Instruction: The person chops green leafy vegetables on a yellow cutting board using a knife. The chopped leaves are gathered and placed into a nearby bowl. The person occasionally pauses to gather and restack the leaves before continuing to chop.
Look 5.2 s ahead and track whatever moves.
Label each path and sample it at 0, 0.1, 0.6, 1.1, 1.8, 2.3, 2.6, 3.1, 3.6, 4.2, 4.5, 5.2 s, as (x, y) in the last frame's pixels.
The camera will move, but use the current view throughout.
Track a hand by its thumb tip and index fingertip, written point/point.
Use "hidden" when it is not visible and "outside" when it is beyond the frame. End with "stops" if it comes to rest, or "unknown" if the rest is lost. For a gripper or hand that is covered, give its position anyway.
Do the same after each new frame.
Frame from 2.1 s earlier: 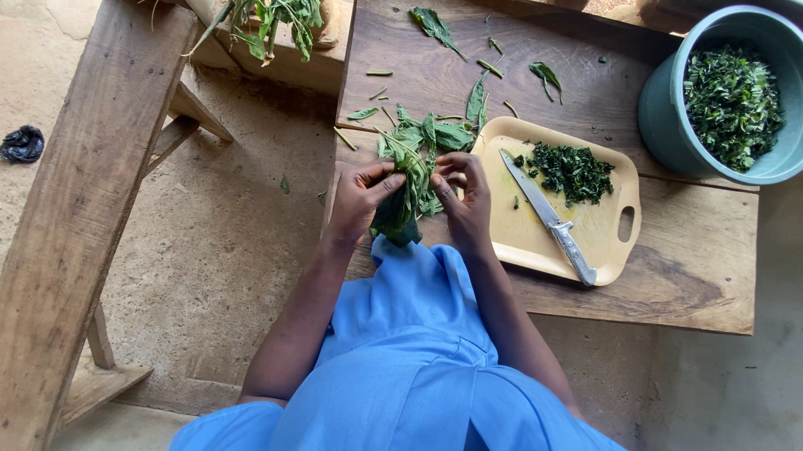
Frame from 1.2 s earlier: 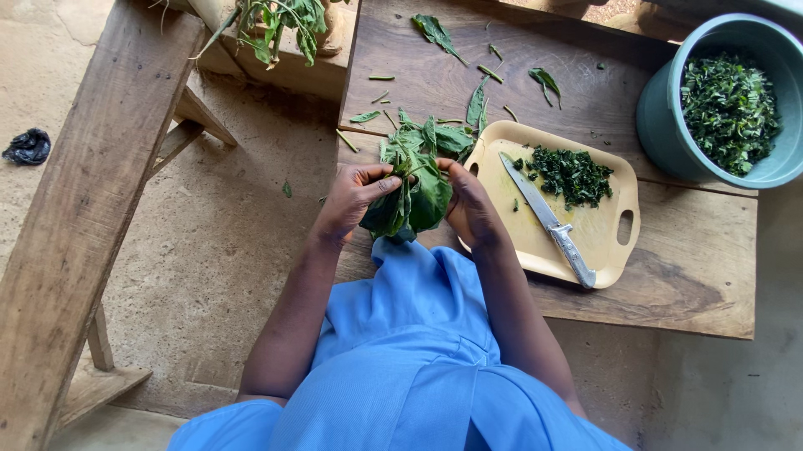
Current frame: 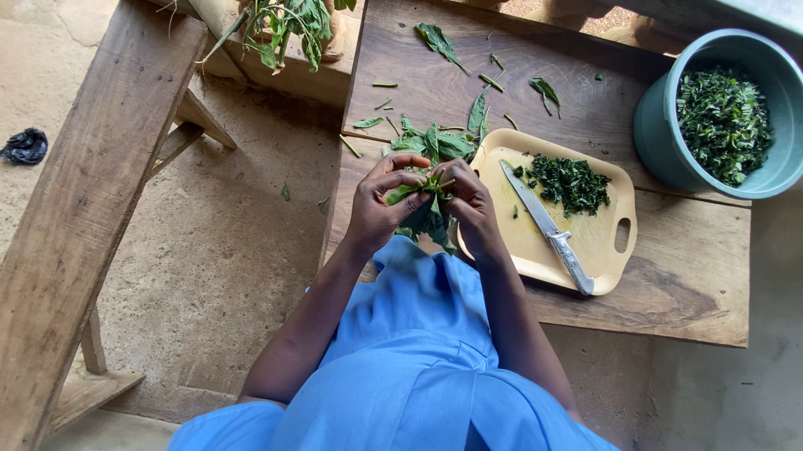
bunch of green leaves: (424, 200) (426, 201) (435, 224) (426, 216) (398, 212) (254, 165) (274, 179) (328, 183) (410, 202) (418, 204) (399, 186) (382, 180)
left hand: (429, 197)/(430, 182) (429, 201)/(430, 185) (438, 214)/(440, 198) (427, 201)/(428, 188) (392, 183)/(404, 171) (220, 148)/(232, 137) (238, 158)/(253, 149) (307, 160)/(323, 157) (410, 183)/(419, 181) (418, 195)/(421, 186) (395, 159)/(399, 156) (375, 162)/(375, 154)
right hand: (447, 210)/(444, 196) (449, 208)/(448, 197) (449, 203)/(442, 192) (443, 204)/(438, 187) (394, 216)/(393, 197) (428, 184)/(431, 174) (415, 159)/(395, 147) (457, 138)/(452, 135) (459, 176)/(461, 164) (436, 195)/(436, 184) (463, 193)/(466, 183) (394, 189)/(401, 182)

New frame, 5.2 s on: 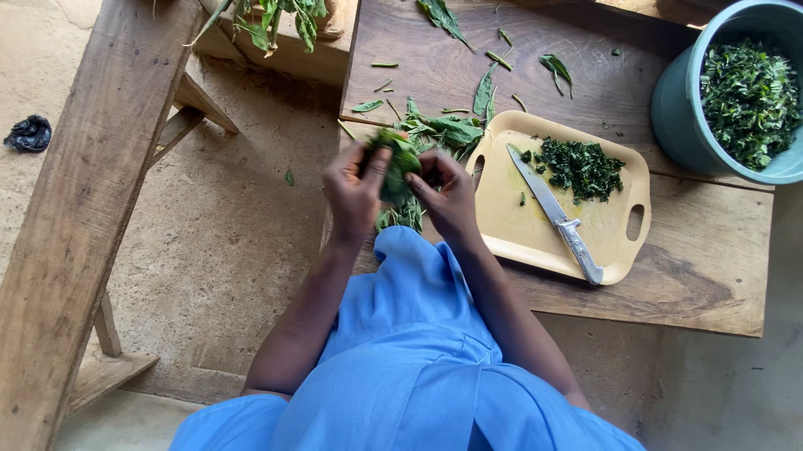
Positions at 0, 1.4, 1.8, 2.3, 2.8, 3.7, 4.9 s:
bunch of green leaves: (394, 165) (382, 170) (424, 200) (430, 204) (436, 208) (382, 190) (396, 191)
small green leaf: hidden hidden hidden hidden hidden (458, 91) (452, 73)
left hand: (387, 146)/(388, 139) (369, 152)/(375, 150) (426, 174)/(424, 175) (430, 187)/(427, 171) (435, 188)/(437, 168) (379, 174)/(375, 164) (395, 168)/(395, 160)
right hand: (406, 175)/(413, 168) (461, 159)/(465, 161) (425, 167)/(445, 172) (432, 168)/(447, 162) (451, 169)/(455, 162) (485, 141)/(495, 118) (488, 133)/(488, 136)

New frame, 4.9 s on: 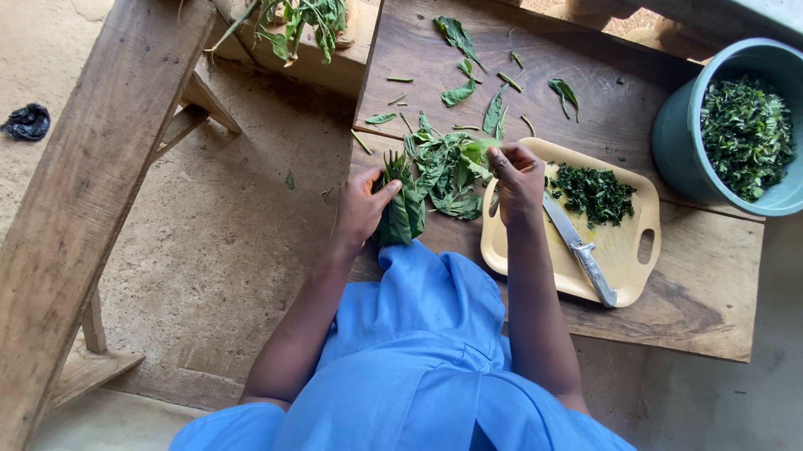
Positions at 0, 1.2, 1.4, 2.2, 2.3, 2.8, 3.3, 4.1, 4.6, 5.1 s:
bunch of green leaves: (399, 204) (427, 208) (447, 204) (511, 239) (527, 237) (558, 224) (584, 206) (485, 200) stops
metal kitchen knife: (572, 241) (572, 241) (572, 241) (572, 241) (572, 241) (572, 241) (572, 241) (548, 210) (577, 215) (565, 225)
left hand: (399, 181)/(399, 173) (424, 190)/(428, 184) (445, 204)/(447, 191) (511, 218)/(510, 213) (527, 218)/(526, 211) (560, 201)/(562, 191) (596, 209)/(600, 188) (520, 193)/(522, 179) (524, 179)/(524, 170) (525, 181)/(526, 175)
right hand: (493, 150)/(492, 153) (441, 205)/(458, 190) (446, 210)/(469, 185) (529, 247)/(531, 225) (549, 245)/(547, 223) (574, 215)/(593, 199) (582, 191)/(600, 175) (554, 230)/(574, 208) (597, 232)/(594, 229) (585, 242)/(585, 238)

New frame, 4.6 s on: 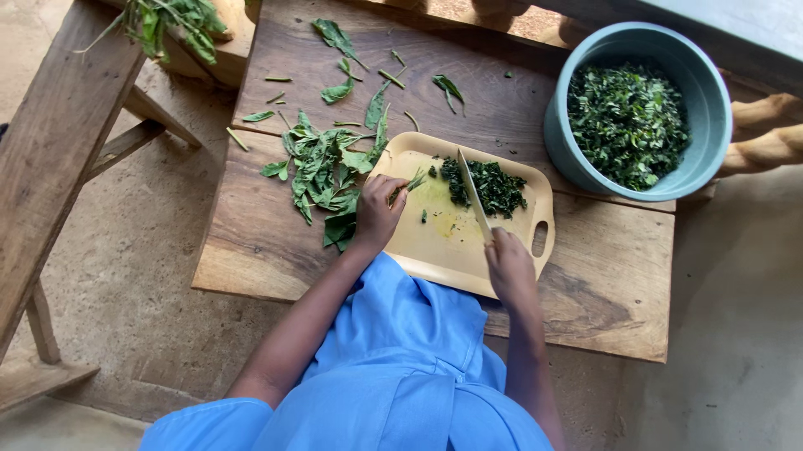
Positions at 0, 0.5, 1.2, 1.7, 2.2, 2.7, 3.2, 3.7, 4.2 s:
metal kitchen knife: (483, 225) (469, 236) (458, 246) (457, 238) (467, 256) (459, 252) (472, 266) (464, 249) (457, 245)
left hand: (404, 191)/(404, 182) (409, 193)/(409, 187) (418, 200)/(410, 198) stops
right hand: (487, 242)/(489, 239) (472, 253)/(477, 249) (464, 263)/(471, 255) (472, 276)/(470, 245) (475, 279)/(488, 282) (464, 271)/(476, 270) (484, 291)/(495, 283) (472, 280)/(482, 276) (463, 274)/(473, 258)

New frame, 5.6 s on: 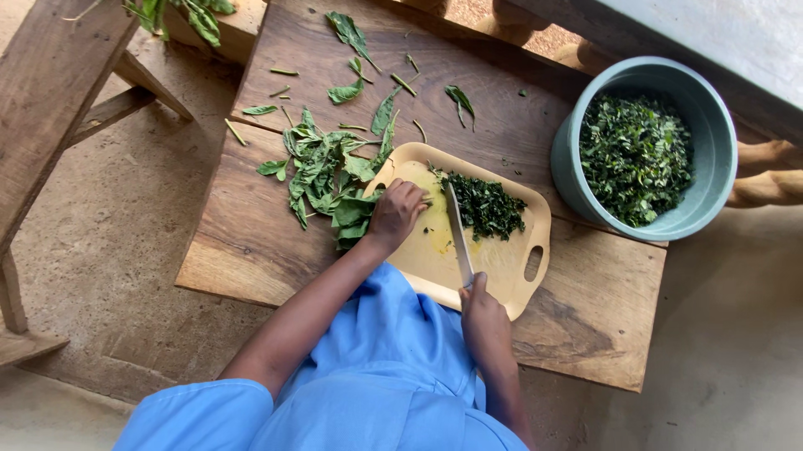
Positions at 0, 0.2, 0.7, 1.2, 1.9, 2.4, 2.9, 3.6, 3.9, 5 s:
metal kitchen knife: (464, 259) (449, 262) (440, 241) (452, 253) (449, 260) (447, 264) (462, 249) (433, 239) (439, 264) (440, 254)
right hand: (461, 292)/(474, 285) (448, 289)/(461, 283) (441, 272)/(451, 266) (451, 281)/(460, 269) (447, 288)/(461, 282) (449, 292)/(458, 286) (456, 270)/(470, 267) (435, 266)/(446, 257) (439, 287)/(452, 274) (441, 281)/(450, 274)

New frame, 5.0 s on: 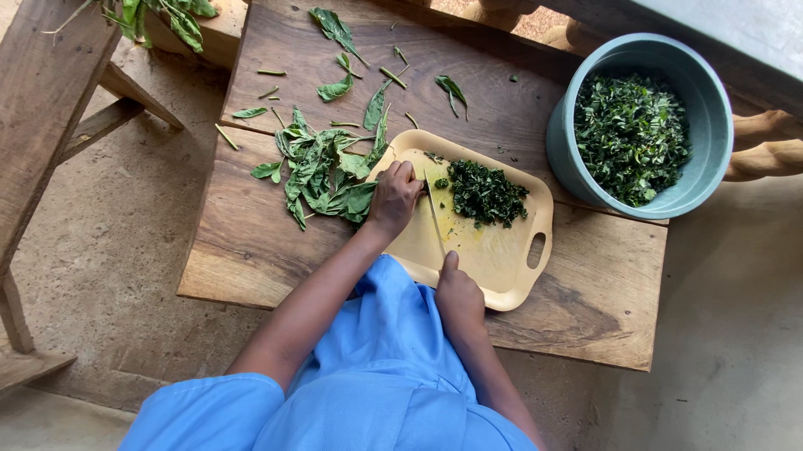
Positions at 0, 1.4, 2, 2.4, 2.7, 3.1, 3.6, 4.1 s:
metal kitchen knife: (442, 244) (457, 246) (428, 225) (432, 239) (450, 234) (473, 254) (455, 257) (450, 253)
right hand: (444, 272)/(453, 264) (455, 276)/(469, 270) (435, 248)/(439, 243) (438, 261)/(443, 256) (450, 257)/(461, 242) (468, 285)/(483, 277) (459, 284)/(467, 273) (456, 283)/(465, 277)

